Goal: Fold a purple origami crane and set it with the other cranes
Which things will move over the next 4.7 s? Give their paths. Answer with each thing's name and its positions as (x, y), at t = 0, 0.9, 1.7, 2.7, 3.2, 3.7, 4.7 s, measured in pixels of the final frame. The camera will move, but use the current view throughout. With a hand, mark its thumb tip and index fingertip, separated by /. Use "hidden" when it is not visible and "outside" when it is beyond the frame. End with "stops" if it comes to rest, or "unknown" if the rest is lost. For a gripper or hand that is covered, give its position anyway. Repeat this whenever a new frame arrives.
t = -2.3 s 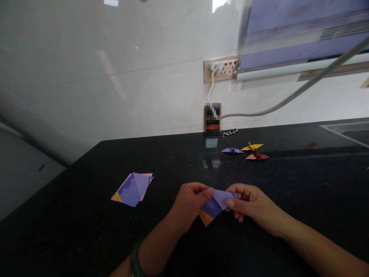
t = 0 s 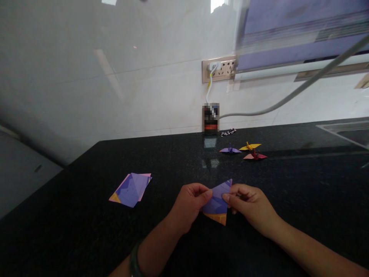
folded purple origami paper with orange corner: (217, 202) (218, 215) (219, 203) (216, 211) (216, 203) (215, 205) (211, 205)
left hand: (215, 192)/(214, 197) (218, 193)/(220, 200) (221, 203)/(222, 183) (216, 202)/(217, 199) (212, 194)/(215, 195) (213, 195)/(214, 197) (211, 194)/(212, 194)
right hand: (222, 197)/(227, 203) (220, 206)/(229, 212) (224, 192)/(228, 190) (226, 198)/(221, 198) (225, 195)/(221, 195) (227, 198)/(218, 189) (228, 210)/(212, 199)

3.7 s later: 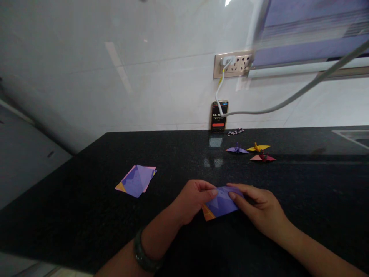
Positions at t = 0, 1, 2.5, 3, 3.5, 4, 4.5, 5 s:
folded purple origami paper with orange corner: (221, 202) (217, 202) (221, 209) (223, 213) (224, 214) (218, 206) (217, 201) (227, 195)
left hand: (219, 193)/(220, 195) (217, 191)/(218, 191) (224, 199)/(222, 202) (226, 203)/(223, 205) (223, 200)/(226, 205) (219, 193)/(217, 200) (216, 187)/(216, 193) (221, 186)/(221, 187)
right hand: (234, 197)/(225, 187) (234, 209)/(218, 196) (225, 203)/(234, 217) (227, 205)/(238, 221) (227, 203)/(235, 218) (231, 199)/(239, 213) (243, 177)/(239, 198) (239, 189)/(240, 193)

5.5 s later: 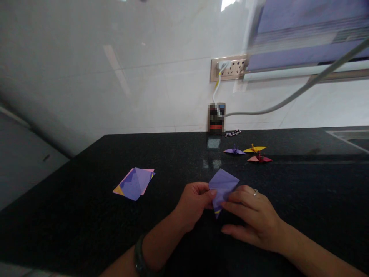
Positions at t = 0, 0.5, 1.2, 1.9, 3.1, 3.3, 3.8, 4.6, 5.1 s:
folded purple origami paper with orange corner: (222, 189) (223, 201) (219, 206) (218, 206) (219, 206) (217, 206) (217, 206) (217, 208) (223, 218)
left hand: (220, 191)/(221, 195) (220, 192)/(225, 200) (218, 194)/(220, 200) (218, 195)/(222, 200) (219, 192)/(217, 201) (219, 194)/(218, 200) (217, 193)/(216, 201) (218, 193)/(216, 204) (222, 199)/(219, 214)
right hand: (228, 219)/(223, 205) (232, 194)/(225, 191) (237, 204)/(220, 198) (238, 208)/(220, 206) (235, 185)/(228, 195) (228, 198)/(233, 212) (229, 194)/(239, 213) (230, 202)/(240, 215) (223, 204)/(227, 214)

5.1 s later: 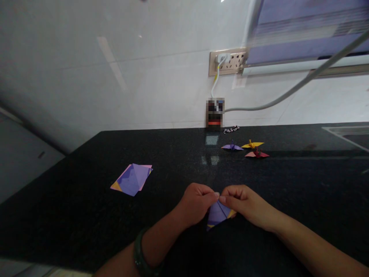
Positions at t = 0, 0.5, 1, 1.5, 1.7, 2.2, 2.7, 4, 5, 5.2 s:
folded purple origami paper with orange corner: (219, 212) (215, 201) (218, 192) (218, 191) (221, 193) (225, 186) (233, 207) (236, 191) (229, 192) (229, 192)
left hand: (218, 194)/(215, 209) (214, 186)/(213, 198) (213, 185)/(212, 188) (211, 181)/(215, 190) (213, 183)/(218, 191) (215, 184)/(220, 191) (225, 190)/(227, 208) (237, 203)/(237, 211) (220, 182)/(230, 201) (220, 182)/(230, 194)
right hand: (219, 199)/(223, 208) (225, 193)/(231, 205) (231, 188)/(230, 192) (226, 203)/(227, 197) (225, 203)/(224, 195) (224, 191)/(226, 192) (232, 200)/(231, 202) (231, 200)/(235, 201) (229, 193)/(237, 202) (229, 195)/(236, 202)

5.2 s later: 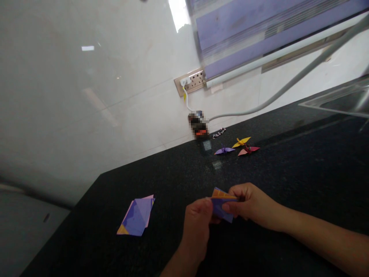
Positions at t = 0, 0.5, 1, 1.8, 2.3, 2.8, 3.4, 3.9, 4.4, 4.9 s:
folded purple origami paper with orange corner: (223, 205) (221, 210) (218, 205) (218, 204) (219, 206) (220, 208) (218, 209) (218, 212) stops
left hand: (210, 198)/(225, 206) (214, 202)/(218, 201) (211, 199)/(216, 193) (210, 200)/(216, 194) (211, 201)/(216, 195) (210, 200)/(214, 195) (209, 199)/(215, 197) (211, 200)/(217, 198) (211, 200)/(216, 198) (214, 202)/(216, 202)
right hand: (222, 208)/(233, 212) (222, 203)/(228, 209) (221, 200)/(226, 198) (224, 199)/(228, 199) (224, 201)/(221, 203) (224, 199)/(223, 205) (230, 206)/(217, 200) (229, 211)/(219, 210) (228, 213)/(218, 212) (226, 215)/(219, 216)

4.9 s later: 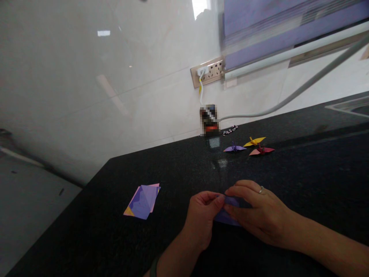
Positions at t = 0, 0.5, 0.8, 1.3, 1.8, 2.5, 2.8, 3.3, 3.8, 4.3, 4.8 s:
folded purple origami paper with orange corner: (227, 210) (225, 207) (227, 208) (230, 212) (230, 203) (232, 211) (229, 205) (231, 200) (222, 193) stops
left hand: (225, 198)/(226, 199) (222, 196)/(224, 196) (224, 197)/(226, 198) (226, 200)/(227, 200) (224, 198)/(225, 199) (228, 202)/(229, 206) (225, 198)/(226, 203) (226, 197)/(234, 207) (219, 192)/(224, 203) (218, 191)/(221, 204) (217, 191)/(220, 205)
right hand: (237, 213)/(228, 213) (237, 215)/(231, 214) (229, 202)/(233, 205) (229, 210)/(240, 216) (231, 200)/(236, 203) (232, 203)/(237, 213) (233, 196)/(232, 205) (233, 191)/(235, 200) (239, 189)/(232, 182) (238, 207)/(230, 194) (239, 203)/(231, 196)

